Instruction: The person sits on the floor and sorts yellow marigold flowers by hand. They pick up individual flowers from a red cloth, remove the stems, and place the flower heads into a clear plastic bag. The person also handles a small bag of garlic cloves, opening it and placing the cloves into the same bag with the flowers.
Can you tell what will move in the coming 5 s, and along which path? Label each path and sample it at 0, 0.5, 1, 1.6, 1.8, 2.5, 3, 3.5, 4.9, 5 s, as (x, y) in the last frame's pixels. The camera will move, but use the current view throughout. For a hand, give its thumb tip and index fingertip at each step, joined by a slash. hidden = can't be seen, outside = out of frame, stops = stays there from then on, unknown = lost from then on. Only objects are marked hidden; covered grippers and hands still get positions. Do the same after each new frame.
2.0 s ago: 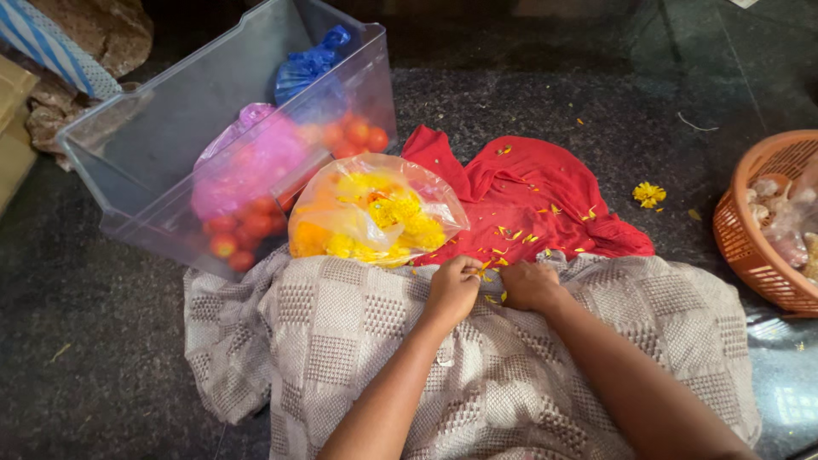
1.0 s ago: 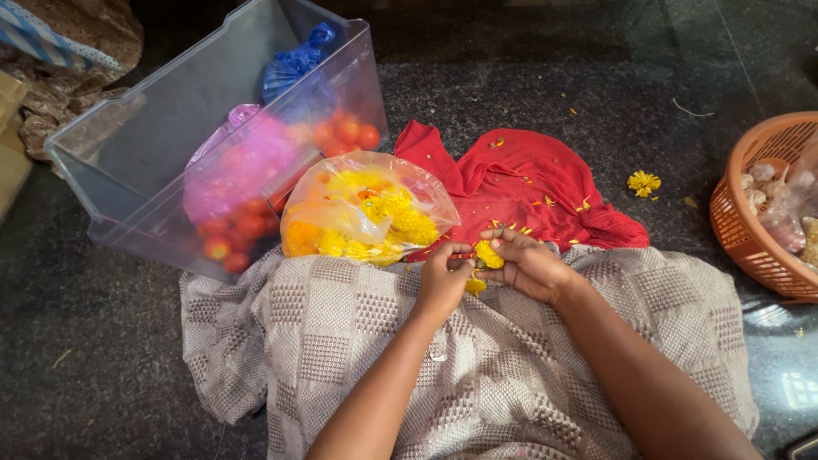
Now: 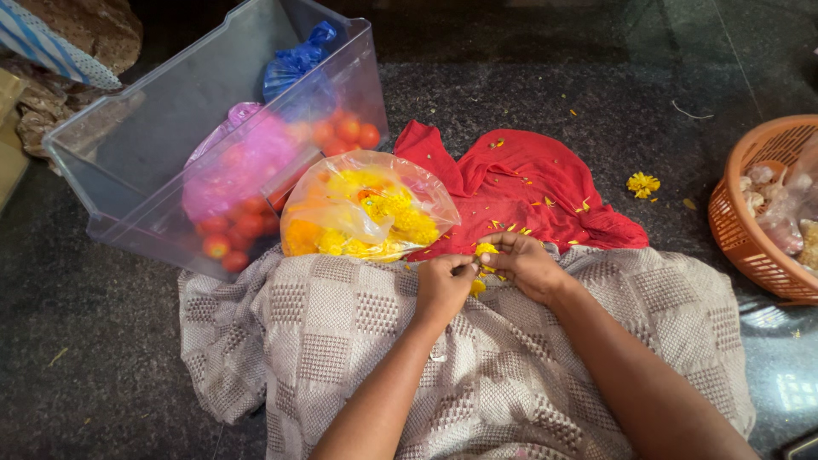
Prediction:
clear plastic bag of marigolds: (367, 210) (367, 210) (367, 210) (367, 210) (367, 210) (364, 208) (356, 217) (362, 198) (371, 165) (366, 185)
yellow marigold flower: (486, 252) (482, 258) (481, 262) (522, 263) (520, 252) (366, 221) hidden hidden hidden hidden
left hand: (474, 264)/(472, 258) (480, 268)/(472, 271) (483, 271)/(469, 272) (484, 278)/(472, 281) (485, 264)/(467, 276) (343, 236)/(335, 229) (298, 253)/(300, 249) (256, 233)/(244, 155) (235, 83)/(231, 57) (264, 105)/(261, 83)
right hand: (485, 256)/(480, 245) (481, 265)/(477, 256) (484, 260)/(476, 257) (511, 252)/(504, 256) (512, 234)/(513, 242) (375, 212)/(375, 206) (417, 220)/(404, 175) (439, 131)/(444, 127) (473, 11)/outside (473, 52)/(478, 35)

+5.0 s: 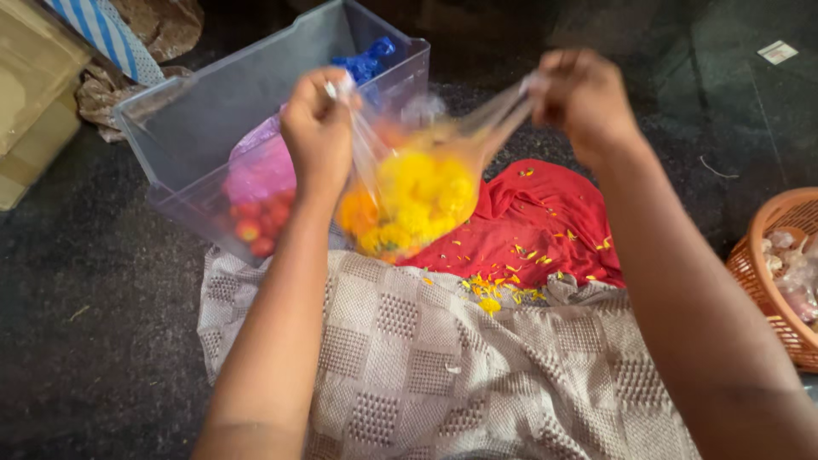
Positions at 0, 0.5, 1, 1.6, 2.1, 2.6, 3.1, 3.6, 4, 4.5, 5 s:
clear plastic bag of marigolds: (412, 192) (424, 212) (413, 206) (413, 206) (413, 206) (413, 206) (413, 206) (413, 206) (413, 206) (434, 198) (412, 210)
small yellow marigold flower: (489, 305) (494, 304) (510, 275) (510, 278) (505, 277) (511, 289) (525, 280) (533, 278) (532, 265) (388, 217) hidden
left hand: (342, 103)/(345, 82) (393, 221)/(375, 190) (489, 277)/(494, 260) (495, 276)/(496, 270) (491, 278)/(489, 274) (499, 290)/(495, 284) (488, 267)/(487, 264) (493, 268)/(488, 267) (493, 259)/(495, 246) (370, 206)/(370, 200) (351, 199)/(361, 192)
right hand: (542, 81)/(548, 66) (486, 308)/(488, 294) (520, 281)/(510, 258) (520, 281)/(511, 268) (514, 282)/(506, 270) (514, 278)/(504, 279) (535, 269)/(522, 272) (530, 274)/(527, 262) (528, 267)/(523, 251) (398, 232)/(392, 215) (479, 197)/(469, 165)

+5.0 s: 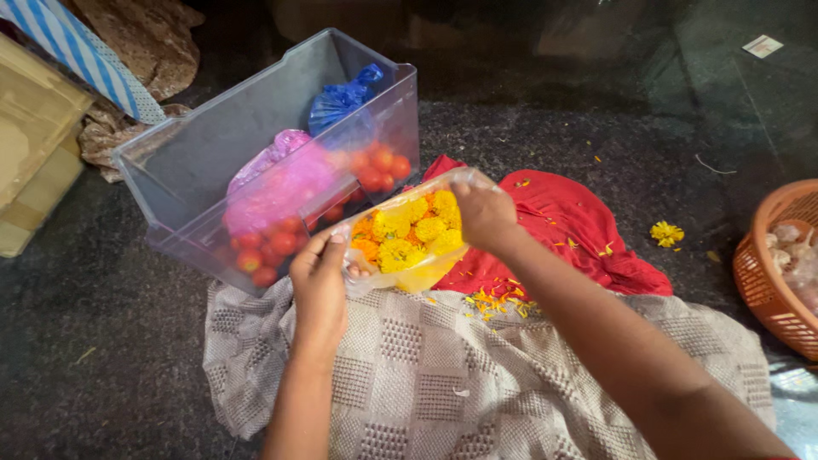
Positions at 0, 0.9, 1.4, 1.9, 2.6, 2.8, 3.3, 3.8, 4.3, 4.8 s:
clear plastic bag of marigolds: (406, 236) (385, 233) (382, 235) (376, 234) (397, 243) (388, 236) (459, 238) (495, 226) (484, 269) (498, 287)
left hand: (343, 235)/(353, 227) (328, 202)/(311, 169) (397, 234)/(391, 214) (391, 242)/(386, 232) (344, 235)/(364, 223) (314, 239)/(326, 212) (401, 121)/(376, 144) (493, 95)/(518, 127) (508, 196)/(507, 180) (477, 229)/(494, 233)
right hand: (472, 219)/(459, 188) (534, 247)/(532, 245) (546, 279)/(543, 263) (575, 285)/(572, 262) (417, 178)/(405, 149) (485, 143)/(480, 138) (528, 192)/(506, 170) (532, 111)/(527, 93) (517, 165)/(516, 171) (509, 257)/(499, 218)

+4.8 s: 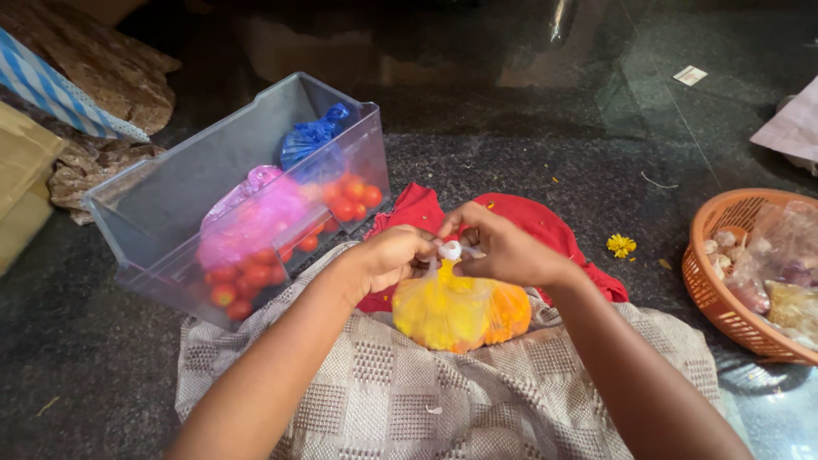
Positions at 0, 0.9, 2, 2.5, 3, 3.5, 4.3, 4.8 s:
clear plastic bag of marigolds: (458, 304) (448, 306) (483, 323) (470, 323) (463, 312) (470, 290) (496, 137) (496, 137)
orange plastic basket: (769, 273) (769, 273) (769, 273) (769, 273) (769, 273) (769, 273) (769, 273) (793, 274)
left hand: (431, 250)/(448, 253) (421, 239)/(426, 260) (473, 262)/(466, 262) (447, 261)/(456, 264) (416, 272)/(414, 261) (396, 264)/(391, 259) (406, 270)/(394, 248) (422, 277)/(419, 249)
right hand: (457, 274)/(445, 238) (467, 290)/(467, 290) (473, 233)/(483, 217) (454, 274)/(460, 267) (472, 281)/(477, 260) (474, 225)/(473, 217) (530, 198)/(526, 192) (726, 315)/(738, 310)

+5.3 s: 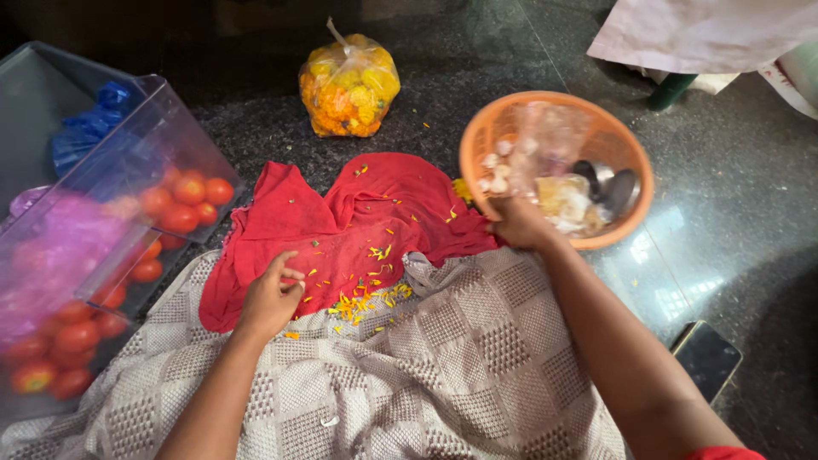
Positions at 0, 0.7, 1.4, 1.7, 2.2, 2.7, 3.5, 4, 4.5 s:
orange plastic basket: (556, 170) (527, 167) stops
small knotted bag of garlic: hidden (513, 223) (397, 221) (369, 326) (375, 330) (387, 332) (385, 328) (391, 334) (393, 341)
left hand: (302, 286)/(295, 253) (299, 291)/(294, 262) (316, 271)/(308, 250) (368, 302)/(364, 274) (366, 311)/(362, 300) (369, 312)/(347, 302) (356, 311)/(352, 301) (365, 311)/(369, 304) (369, 327)/(355, 324)
right hand: (489, 229)/(491, 213) (530, 200)/(526, 199) (443, 207)/(435, 207) (385, 277)/(379, 278) (377, 301)/(372, 291) (371, 312)/(364, 302) (373, 308)/(374, 297) (378, 307)/(381, 295) (378, 317)/(378, 309)

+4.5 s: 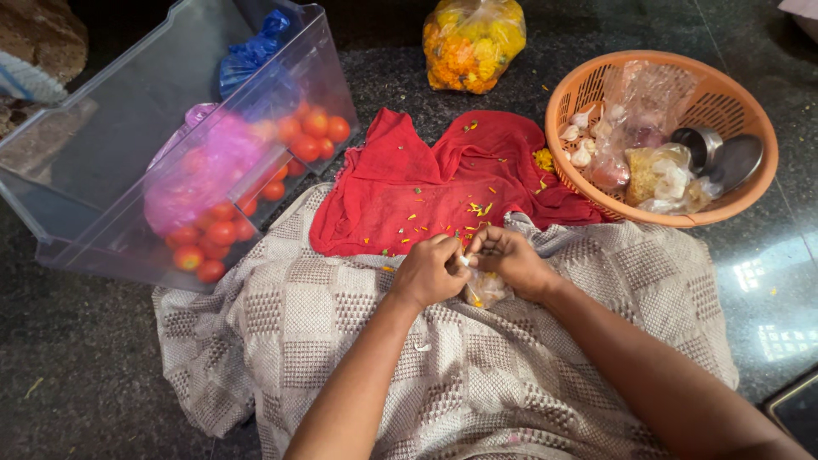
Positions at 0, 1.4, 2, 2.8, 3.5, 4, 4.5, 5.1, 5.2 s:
small knotted bag of garlic: (483, 284) (474, 284) (469, 288) (469, 262) (466, 274) (466, 282) (464, 281) (455, 286) (455, 286)
left hand: (465, 265)/(453, 259) (465, 267)/(461, 264) (466, 273)/(459, 273) (445, 255)/(449, 260) (460, 258)/(463, 256) (462, 266)/(457, 260) (462, 269)/(456, 262) (454, 275)/(450, 277) (454, 274)/(451, 279)
right hand: (471, 260)/(472, 252) (470, 275)/(470, 264) (474, 278)/(475, 269) (496, 252)/(495, 244) (471, 261)/(469, 249) (471, 269)/(465, 259) (472, 275)/(470, 264) (460, 277)/(466, 269) (457, 278)/(465, 267)

